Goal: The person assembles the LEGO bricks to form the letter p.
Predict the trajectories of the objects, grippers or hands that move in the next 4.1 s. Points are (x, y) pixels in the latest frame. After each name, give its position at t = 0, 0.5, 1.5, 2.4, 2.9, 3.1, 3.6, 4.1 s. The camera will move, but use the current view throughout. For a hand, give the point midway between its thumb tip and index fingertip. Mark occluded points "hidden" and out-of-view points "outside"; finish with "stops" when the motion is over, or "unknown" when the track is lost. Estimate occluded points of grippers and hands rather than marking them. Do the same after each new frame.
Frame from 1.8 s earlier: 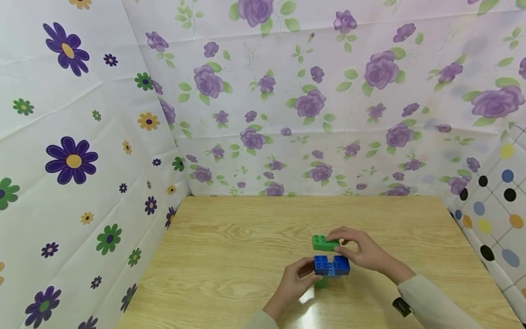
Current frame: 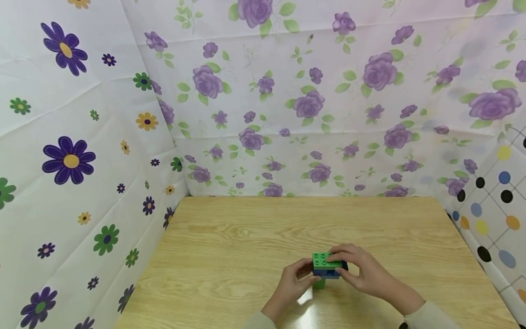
green 2x4 LEGO brick: (327, 260) (327, 261) (327, 258) (321, 236) stops
blue and green LEGO assembly: (325, 274) (326, 275) (325, 273) (321, 260) stops
left hand: (315, 265) (315, 265) (313, 263) (307, 247) stops
right hand: (326, 263) (328, 261) (338, 259) (333, 241) stops

